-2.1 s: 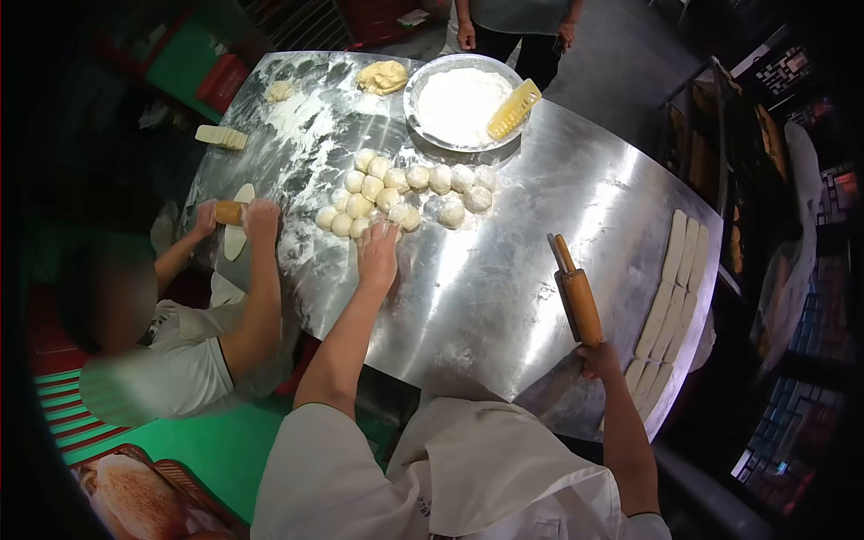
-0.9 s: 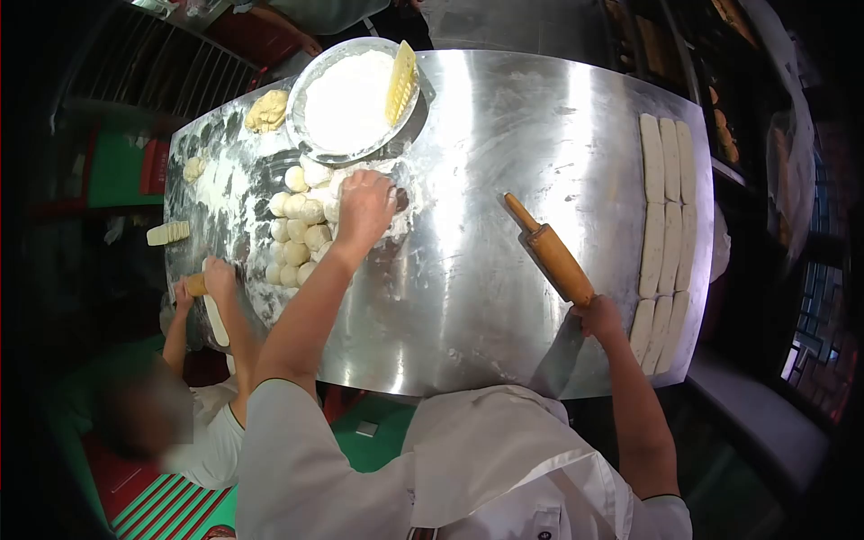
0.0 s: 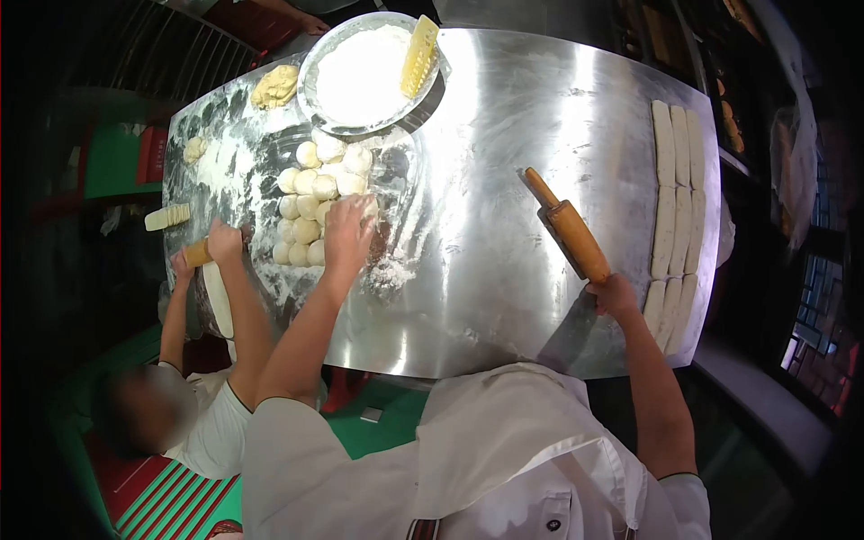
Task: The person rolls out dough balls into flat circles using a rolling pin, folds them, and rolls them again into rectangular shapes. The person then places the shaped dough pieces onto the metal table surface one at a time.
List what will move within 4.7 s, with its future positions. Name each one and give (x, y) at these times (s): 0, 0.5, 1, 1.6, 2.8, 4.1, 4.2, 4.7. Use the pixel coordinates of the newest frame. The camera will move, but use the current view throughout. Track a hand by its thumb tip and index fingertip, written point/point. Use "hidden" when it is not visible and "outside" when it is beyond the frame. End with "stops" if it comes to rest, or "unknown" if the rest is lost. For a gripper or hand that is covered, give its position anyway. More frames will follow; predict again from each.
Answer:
wooden rolling pin: (576, 240) (578, 238) (574, 239) (576, 238) (575, 237) (579, 280) (583, 280) (508, 314)
speckled dough piece: (366, 209) (396, 204) (378, 259) (456, 270) (417, 272) hidden hidden (503, 304)
left hand: (373, 222)/(367, 199) (405, 223)/(395, 204) (393, 263)/(370, 244) (462, 279)/(453, 257) (436, 284)/(418, 261) (538, 308)/(526, 275) (540, 301)/(528, 266) (461, 290)/(448, 257)
right hand: (589, 290)/(596, 296) (588, 293)/(598, 303) (587, 289)/(598, 300) (587, 289)/(597, 299) (589, 289)/(600, 300) (602, 318)/(614, 309) (604, 314)/(617, 298) (543, 312)/(551, 302)

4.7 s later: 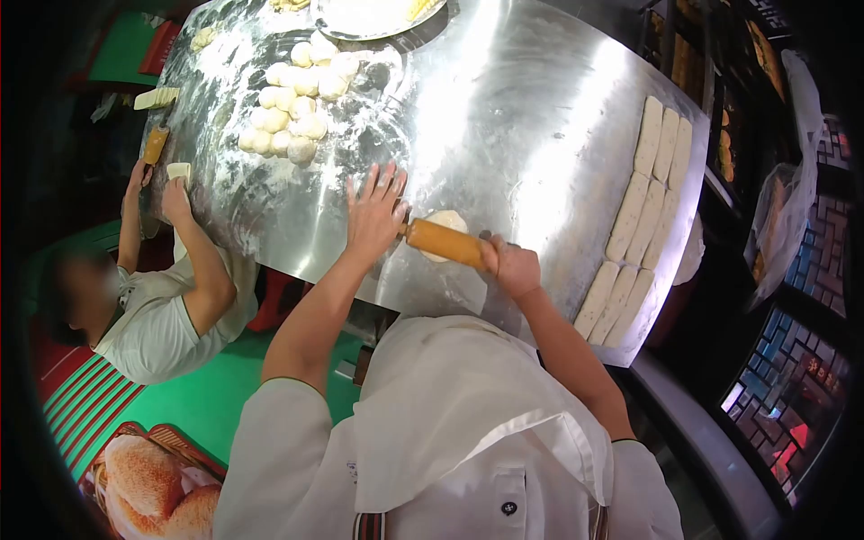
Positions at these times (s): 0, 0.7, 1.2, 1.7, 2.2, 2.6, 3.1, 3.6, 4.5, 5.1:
wooden rolling pin: (445, 242) (462, 225) (493, 253) (548, 232) (538, 234) (517, 253) (468, 208) (472, 185) (521, 250) (546, 237)
speckled dough piece: (443, 235) (443, 235) (384, 154) (490, 252) (307, 176) (457, 248) (458, 232) (458, 232) (361, 101) (490, 251)
left hand: (405, 205)/(400, 167) (413, 192)/(409, 158) (363, 153)/(353, 144) (476, 243)/(469, 235) (306, 187)/(300, 185) (443, 273)/(448, 258) (418, 168)/(406, 135) (419, 138)/(407, 108) (347, 121)/(335, 118) (475, 240)/(468, 233)
right hand: (482, 250)/(494, 246) (514, 208)/(520, 224) (538, 267)/(539, 274) (566, 267)/(550, 281) (561, 266)/(546, 282) (559, 279)/(560, 288) (529, 176)/(530, 195) (529, 148)/(533, 168) (552, 280)/(549, 287) (567, 272)/(550, 289)

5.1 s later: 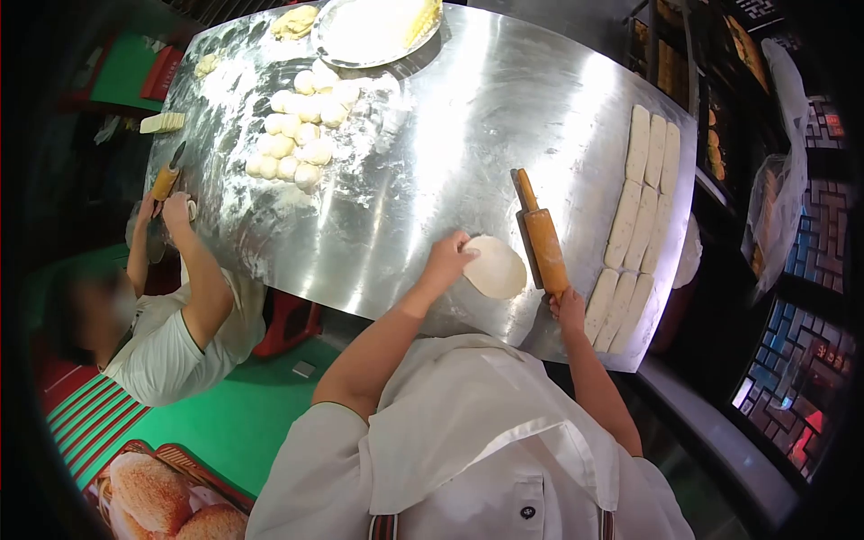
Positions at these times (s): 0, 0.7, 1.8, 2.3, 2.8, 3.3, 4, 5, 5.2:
wooden rolling pin: (545, 250) (545, 249) (540, 253) (461, 248) (464, 280) (491, 279) (533, 246) (470, 285) (474, 284)
speckled dough piece: (493, 267) (440, 241) (456, 247) (461, 240) (461, 240) (440, 132) (464, 226) (478, 232) (478, 232)
left hand: (478, 256)/(470, 250) (426, 245)/(424, 240) (458, 291)/(464, 277) (414, 217)/(406, 227) (431, 245)/(426, 242) (409, 136)/(393, 133) (462, 278)/(469, 263) (424, 273)/(420, 271) (430, 261)/(423, 267)
right hand: (568, 282)/(553, 300) (567, 284)/(555, 298) (568, 286)/(550, 302) (513, 232)/(517, 248) (509, 273)/(511, 285) (536, 293)/(534, 306) (566, 275)/(557, 291) (520, 278)/(523, 289) (521, 278)/(525, 289)

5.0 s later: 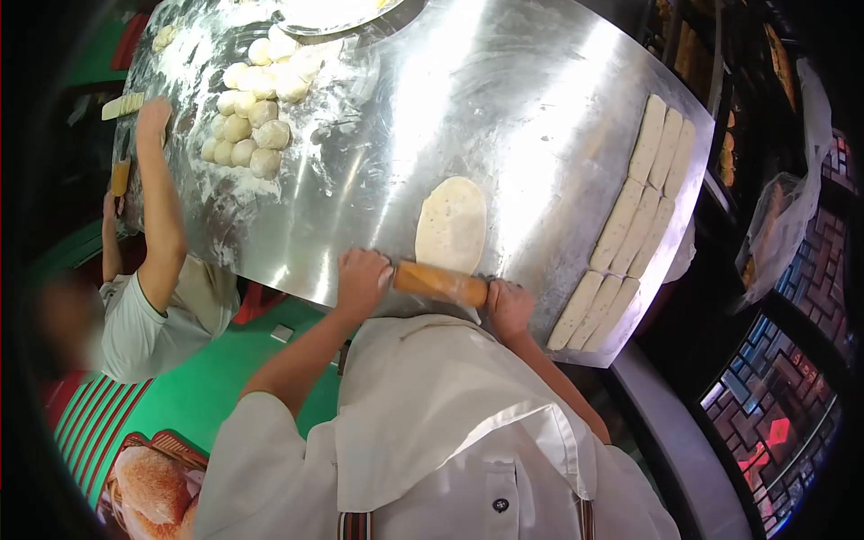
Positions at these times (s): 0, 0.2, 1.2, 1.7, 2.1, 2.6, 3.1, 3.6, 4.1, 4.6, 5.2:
wooden rolling pin: (440, 283) (444, 284) (457, 276) (479, 272) (515, 246) (427, 269) (446, 175) (428, 294) (469, 156) (442, 300) (538, 216)
speckled dough piece: (451, 229) (451, 229) (460, 235) (331, 130) (380, 170) (434, 222) stops
left hand: (390, 271)/(387, 267) (396, 260)/(390, 264) (470, 177)/(463, 166) (294, 164)/(287, 170) (402, 235)/(398, 217) (378, 253)/(373, 251) (390, 127)/(381, 141) (378, 281)/(376, 279) (420, 107)/(409, 118) (393, 293)/(391, 290) (440, 153)/(437, 145)
right hand: (495, 277)/(498, 287) (497, 277)/(500, 288) (508, 281)/(510, 291) (522, 294)/(518, 307) (552, 285)/(538, 301) (484, 263)/(488, 275) (520, 143)/(524, 165) (485, 286)/(489, 292) (540, 120)/(545, 141) (490, 294)/(496, 301) (546, 260)/(532, 281)

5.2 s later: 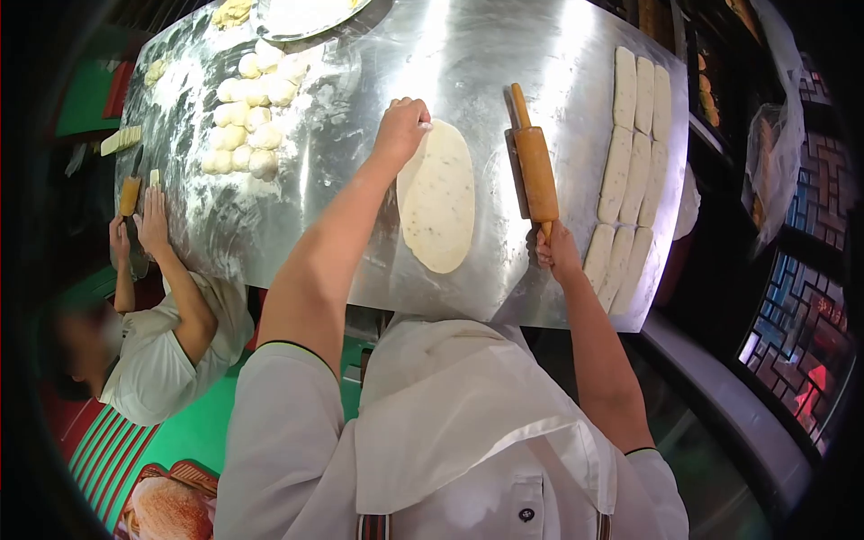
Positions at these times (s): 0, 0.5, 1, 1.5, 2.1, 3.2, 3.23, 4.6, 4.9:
wooden rolling pin: (536, 174) (533, 173) (534, 174) (533, 174) (532, 174) (531, 174) (531, 174) (406, 220) (407, 258)
speckled dough piece: (436, 196) (439, 221) (438, 212) (437, 208) (446, 214) (427, 243) (418, 240) (394, 226) (394, 226)
left hand: (429, 127)/(424, 120) (428, 243)/(427, 238) (433, 233)/(432, 228) (446, 267)/(458, 246) (439, 212)/(449, 188) (422, 249)/(409, 242) (415, 244)/(402, 240) (347, 200)/(344, 212) (356, 245)/(354, 252)

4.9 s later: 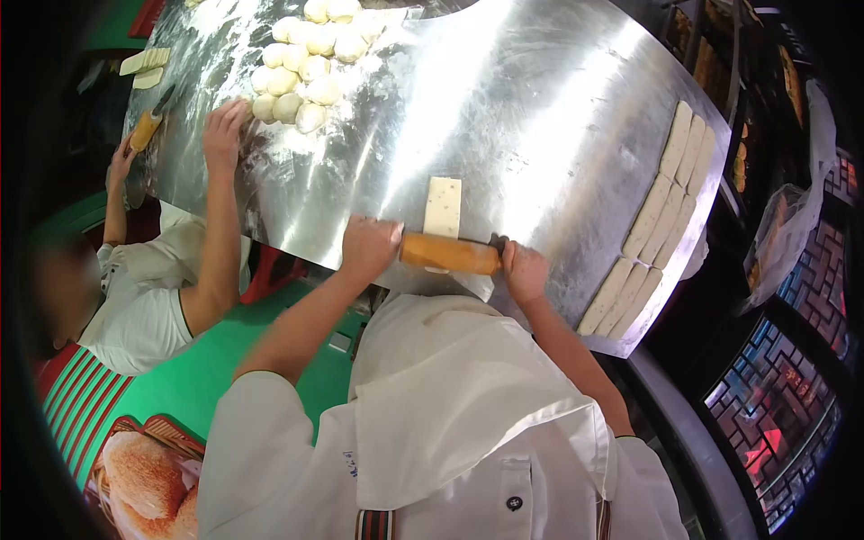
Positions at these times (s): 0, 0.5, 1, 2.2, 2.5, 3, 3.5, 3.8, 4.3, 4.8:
wooden rolling pin: (450, 254) (466, 183) (450, 276) (457, 260) (547, 193) (547, 191) (545, 186) (540, 158) stops
speckled dough piece: (441, 220) (441, 220) (441, 220) (441, 220) (441, 220) (441, 220) (446, 228) (453, 246) (570, 274) (587, 293)
left hand: (399, 230)/(394, 235) (417, 135)/(405, 151) (400, 255)/(392, 262) (385, 252)/(384, 242) (451, 290)/(459, 258) (447, 233)/(453, 203) (447, 185)/(442, 171) (459, 228)/(454, 216) (600, 242)/(591, 237) (611, 264)/(604, 252)
right hand: (506, 242)/(507, 251) (533, 162)/(537, 176) (503, 264)/(506, 274) (507, 260)/(513, 273) (564, 236)/(547, 258) (562, 238)/(549, 256) (561, 234)/(545, 250) (522, 227)/(538, 206) (553, 314)/(540, 308) (575, 326)/(563, 324)

